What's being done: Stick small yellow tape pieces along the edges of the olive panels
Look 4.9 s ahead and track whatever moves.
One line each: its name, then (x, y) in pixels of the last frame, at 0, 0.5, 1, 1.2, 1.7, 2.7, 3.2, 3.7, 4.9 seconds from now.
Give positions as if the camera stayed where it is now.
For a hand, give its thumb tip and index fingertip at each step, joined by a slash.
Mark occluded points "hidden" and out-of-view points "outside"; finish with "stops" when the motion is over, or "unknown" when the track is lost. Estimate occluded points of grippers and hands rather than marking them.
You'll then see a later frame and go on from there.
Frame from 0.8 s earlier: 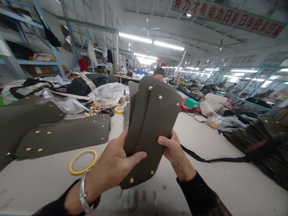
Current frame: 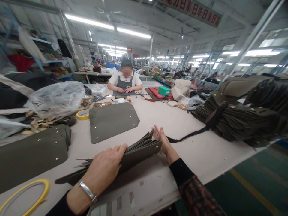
stack of olive panels with yellow tape bits: (124, 157) (128, 154) (125, 157) (126, 157) (66, 150) (11, 178) (14, 182) stops
thin yellow tape roll: (23, 201) (23, 201) (23, 201) (23, 201) (23, 201) (23, 201) (50, 201) hidden hidden
left hand: (116, 164)/(126, 150) (117, 162)/(124, 141) (117, 164)/(123, 149) (115, 163)/(119, 154) (17, 167)/(34, 149) outside outside outside unknown
right hand: (162, 127)/(153, 125) (156, 134)/(150, 130) (143, 150)/(141, 135) (140, 159)/(138, 149) (74, 148)/(77, 139) (38, 157)/(53, 141) outside unknown

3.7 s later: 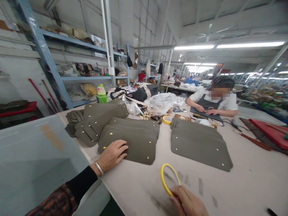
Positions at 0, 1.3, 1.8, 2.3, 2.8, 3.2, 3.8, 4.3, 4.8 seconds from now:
thin yellow tape roll: hidden hidden hidden (169, 148) (168, 143) (167, 147) (173, 151) (188, 171) outside
fanned stack of olive studded panels: (199, 143) (199, 143) (192, 144) (198, 160) (196, 172) (193, 177) (195, 182) (198, 176) (198, 176)

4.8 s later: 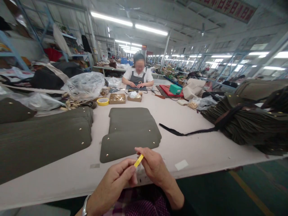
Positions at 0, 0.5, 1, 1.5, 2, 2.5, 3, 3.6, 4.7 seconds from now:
thin yellow tape roll: (138, 162) (136, 157) (134, 150) (140, 139) (137, 140) (137, 140) (137, 140) (136, 139) (136, 142)
olive panel with gold studs: (130, 144) (130, 144) (130, 144) (130, 144) (130, 144) (130, 144) (130, 144) (126, 148) (126, 150)
left hand: (136, 166)/(141, 172) (144, 166)/(146, 160) (142, 160)/(146, 153) (150, 146)/(151, 150) (144, 147)/(145, 149) (144, 149)/(144, 150) (144, 149)/(145, 149) (143, 144)/(146, 136) (144, 145)/(145, 149)
right hand: (143, 159)/(135, 149) (149, 164)/(143, 161) (150, 159)/(146, 161) (152, 145)/(152, 147) (156, 142)/(155, 145) (155, 142)/(153, 144) (155, 143)/(154, 146) (156, 149)/(154, 151) (151, 145)/(148, 147)

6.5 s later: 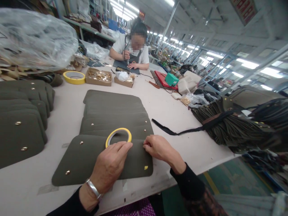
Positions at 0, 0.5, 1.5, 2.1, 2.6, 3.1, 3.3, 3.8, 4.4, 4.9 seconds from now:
thin yellow tape roll: (119, 140) (123, 151) (124, 144) (125, 147) (123, 143) (128, 146) (126, 149) (125, 145) (123, 137) (123, 137)
olive panel with gold studs: (104, 160) (103, 168) stops
left hand: (128, 150)/(132, 145) (133, 162)/(135, 146) (131, 156)/(135, 157) (132, 160)/(136, 160) (133, 156)/(134, 155) (135, 155)/(140, 148) (136, 158)/(139, 140) (136, 151)/(139, 153) (129, 148)/(133, 148) (131, 147)/(133, 148)
right hand: (146, 146)/(146, 148) (139, 159)/(135, 160) (152, 142)/(153, 144) (149, 146)/(148, 148) (150, 148)/(148, 150) (151, 147)/(147, 144) (145, 155)/(141, 150) (143, 153)/(139, 155) (147, 129)/(145, 131) (146, 129)/(144, 131)

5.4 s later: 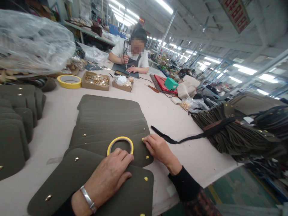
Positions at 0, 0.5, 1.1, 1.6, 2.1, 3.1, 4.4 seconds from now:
thin yellow tape roll: (120, 149) (121, 153) (122, 153) (130, 152) (128, 155) (128, 143) (128, 143)
olive panel with gold studs: (106, 146) (106, 147) (107, 147) (102, 159) stops
left hand: (127, 172)/(133, 165) (136, 173)/(134, 162) (139, 167)/(135, 161) (138, 157)/(141, 152) (138, 164)/(139, 148) (135, 155)/(137, 156) (135, 155)/(137, 156)
right hand: (146, 141)/(143, 143) (143, 139)/(142, 137) (148, 145)/(148, 134) (153, 163)/(149, 154) (145, 162)/(140, 161) (152, 143)/(151, 146) (155, 141)/(155, 138)

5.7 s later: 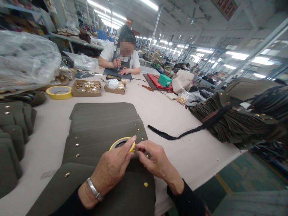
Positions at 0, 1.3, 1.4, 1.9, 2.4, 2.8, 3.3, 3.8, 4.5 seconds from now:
left hand: (132, 153)/(135, 137) (133, 158)/(135, 159) (133, 158)/(135, 160) (131, 156)/(133, 158) (129, 152)/(132, 154) (132, 154)/(135, 140) (133, 157)/(136, 149) (132, 153)/(135, 152) (132, 151)/(132, 154)
right hand: (140, 152)/(134, 149) (143, 139)/(142, 141) (143, 139)/(142, 142) (144, 141)/(141, 142) (145, 148)/(144, 151) (139, 153)/(134, 150) (141, 155)/(136, 158) (143, 142)/(143, 143) (145, 148)/(144, 151)

